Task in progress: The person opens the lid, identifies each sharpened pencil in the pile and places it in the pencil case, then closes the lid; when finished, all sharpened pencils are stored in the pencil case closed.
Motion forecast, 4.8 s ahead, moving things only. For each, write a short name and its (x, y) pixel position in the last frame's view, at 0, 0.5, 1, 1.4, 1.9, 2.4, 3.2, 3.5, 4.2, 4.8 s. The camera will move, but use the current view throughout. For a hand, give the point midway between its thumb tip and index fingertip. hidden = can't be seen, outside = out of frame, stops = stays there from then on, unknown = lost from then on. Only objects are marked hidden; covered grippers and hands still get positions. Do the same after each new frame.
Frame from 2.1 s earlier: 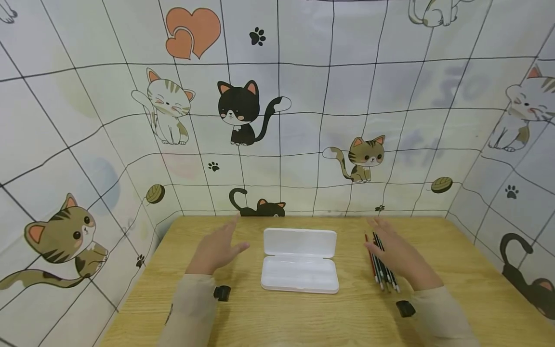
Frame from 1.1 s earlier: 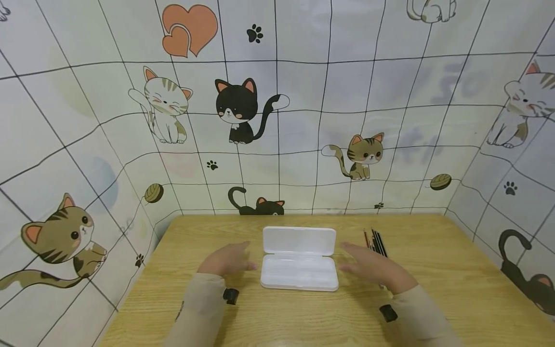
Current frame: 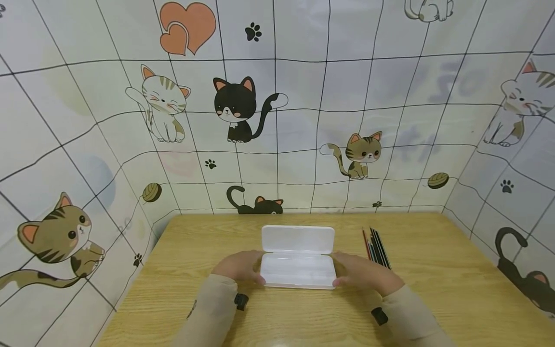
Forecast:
red pencil: (368, 249) (368, 249) (368, 249) (368, 249) (368, 249) (357, 253) (343, 241) (344, 234) (356, 218) (357, 206)
right hand: (335, 269) (332, 269) (333, 267) (354, 250) (373, 253) (372, 261) (370, 256) (368, 250) (376, 228) (378, 220)

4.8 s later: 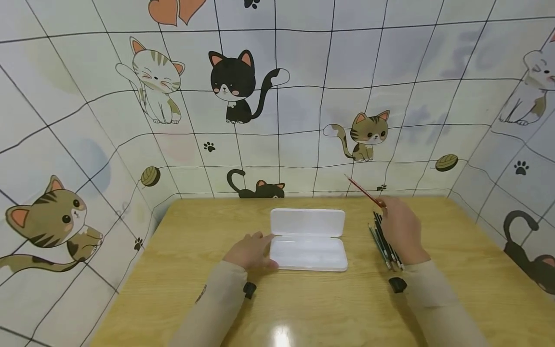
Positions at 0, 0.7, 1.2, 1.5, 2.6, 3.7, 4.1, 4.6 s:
red pencil: (366, 193) (366, 192) (359, 191) (353, 191) (332, 204) (315, 224) (308, 233) (308, 240)
right hand: (383, 205) (382, 200) (377, 200) (372, 200) (357, 209) (339, 225) (331, 231) (328, 240)

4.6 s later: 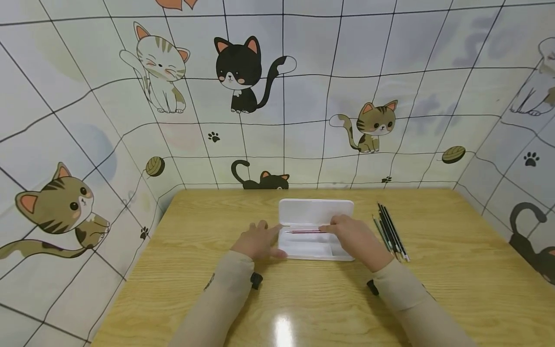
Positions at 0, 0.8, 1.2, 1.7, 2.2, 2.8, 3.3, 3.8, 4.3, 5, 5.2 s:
right hand: (333, 232) (330, 237) (337, 231) (349, 215) (382, 201) (390, 208) (389, 213) (388, 218) (387, 220) (376, 228) (375, 231)

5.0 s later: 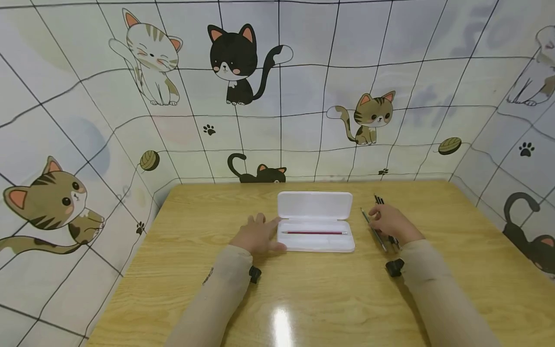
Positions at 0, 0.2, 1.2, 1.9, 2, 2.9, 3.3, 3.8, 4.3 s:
teal pencil: (373, 228) (373, 229) (371, 229) (372, 229) (372, 229) (372, 227) (375, 221) (370, 205) (375, 203)
right hand: (373, 221) (372, 223) (375, 213) (380, 218) (379, 219) (378, 225) (383, 219) (379, 204) (381, 197)

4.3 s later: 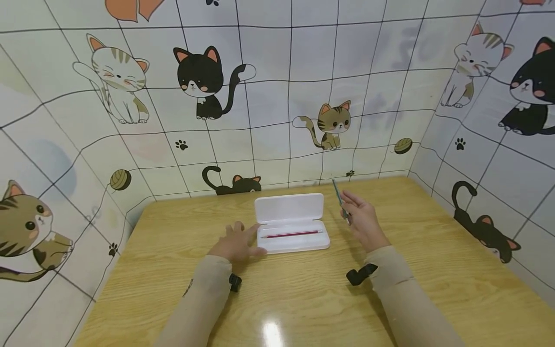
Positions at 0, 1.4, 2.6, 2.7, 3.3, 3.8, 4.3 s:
teal pencil: (342, 201) (334, 195) (295, 226) (293, 225) (287, 228) stops
right hand: (347, 196) (335, 195) (307, 225) (307, 225) (296, 228) stops

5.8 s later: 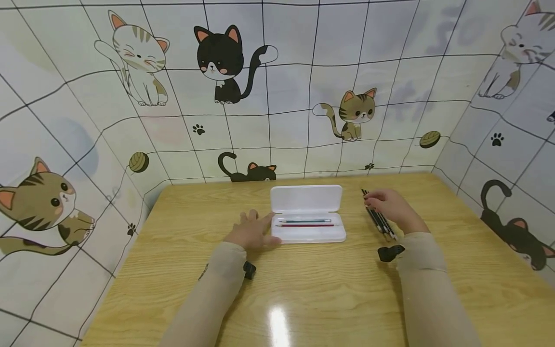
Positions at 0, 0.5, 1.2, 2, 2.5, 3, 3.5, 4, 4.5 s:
short black pencil: (376, 222) (376, 222) (375, 220) (369, 215) (366, 213) (367, 210) (371, 204) (368, 196) (367, 182)
right hand: (370, 198) (379, 203) (375, 211) (371, 223) (372, 217) (371, 209) (373, 201) (371, 196) (372, 183)

